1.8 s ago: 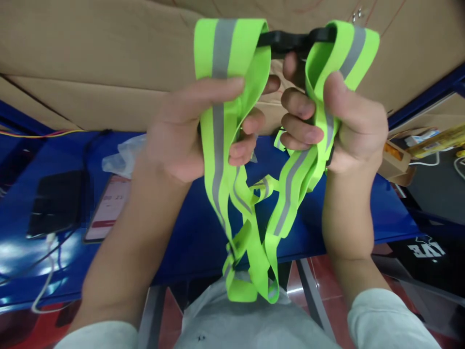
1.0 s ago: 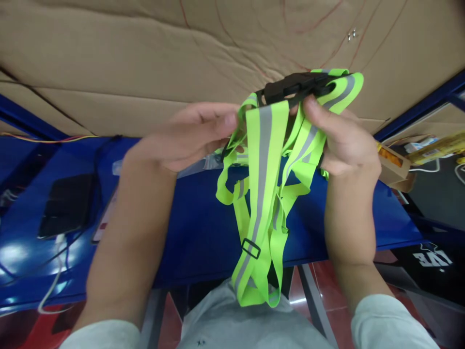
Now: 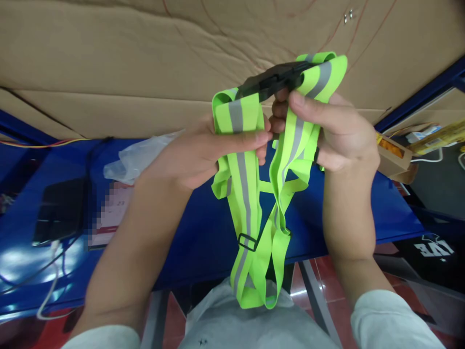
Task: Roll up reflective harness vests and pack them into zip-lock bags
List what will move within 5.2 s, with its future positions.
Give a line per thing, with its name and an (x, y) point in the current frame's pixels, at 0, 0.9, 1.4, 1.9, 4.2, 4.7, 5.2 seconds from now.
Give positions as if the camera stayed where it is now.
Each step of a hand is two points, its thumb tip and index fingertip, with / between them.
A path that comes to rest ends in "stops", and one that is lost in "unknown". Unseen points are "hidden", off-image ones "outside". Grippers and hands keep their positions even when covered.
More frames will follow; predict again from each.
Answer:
neon reflective harness vest: (267, 170) (257, 176) (263, 172) (250, 183) (271, 152) (246, 167) (237, 156)
left hand: (276, 137)/(274, 132) (278, 143)/(281, 112) (292, 172)/(301, 159) (284, 174)/(285, 168) (270, 118)/(285, 108) (247, 111)/(264, 115) (238, 71)/(248, 83)
right hand: (281, 94)/(281, 108) (256, 113)/(251, 101) (274, 83)/(290, 124) (260, 121)/(266, 150) (301, 99)/(274, 66) (262, 123)/(249, 26) (270, 81)/(254, 111)

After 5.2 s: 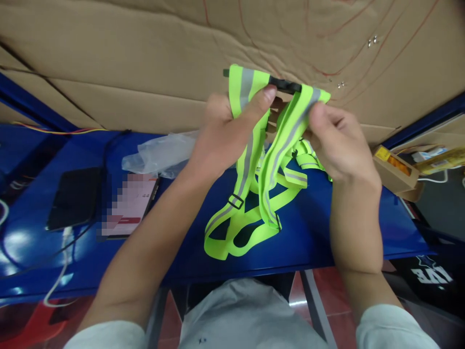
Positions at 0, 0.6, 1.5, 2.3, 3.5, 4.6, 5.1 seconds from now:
neon reflective harness vest: (265, 160) (266, 157) (264, 165) (267, 177) (259, 170) (275, 160) (281, 144)
left hand: (285, 85)/(287, 95) (296, 113)/(283, 103) (300, 144)/(303, 127) (301, 168)/(298, 157) (288, 175)/(292, 176) (291, 189)/(298, 172) (295, 181)/(296, 169)
right hand: (311, 96)/(285, 120) (299, 114)/(277, 124) (286, 138)/(282, 84) (287, 126)/(273, 133) (257, 150)/(258, 135) (262, 148)/(265, 126) (290, 103)/(295, 126)

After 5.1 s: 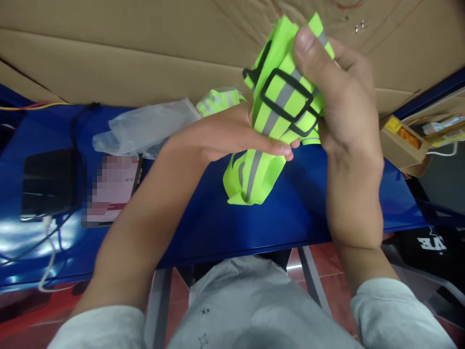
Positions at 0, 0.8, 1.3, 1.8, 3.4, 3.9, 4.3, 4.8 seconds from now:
neon reflective harness vest: (280, 107) (272, 108) (302, 76) (288, 92) (282, 92) (272, 82) (278, 95) (294, 139)
left hand: (296, 156)/(298, 141) (298, 138)/(299, 116) (303, 157)/(298, 144) (280, 157)/(282, 140) (292, 133)/(286, 82) (289, 92)/(269, 37) (280, 57)/(272, 47) (254, 126)/(246, 90)
right hand: (294, 32)/(300, 76) (256, 104)/(266, 74) (281, 66)/(296, 29) (285, 63)/(303, 54) (285, 49)/(271, 82) unknown

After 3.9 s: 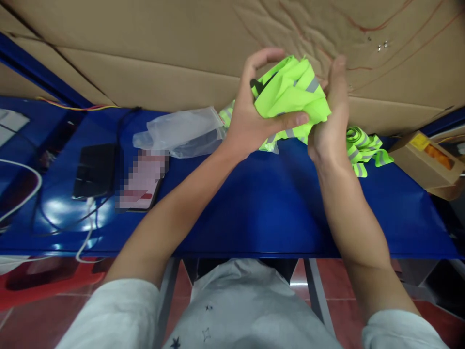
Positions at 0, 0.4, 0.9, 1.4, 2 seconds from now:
neon reflective harness vest: (291, 97) (295, 108) (308, 148) (311, 163) (305, 169)
clear zip-lock bag: (185, 131) (185, 131) (185, 131) (195, 129) (257, 172)
left hand: (306, 107)/(291, 59) (300, 76)/(293, 66) (270, 135)/(266, 101) (211, 141)/(206, 90) (288, 201)/(291, 142)

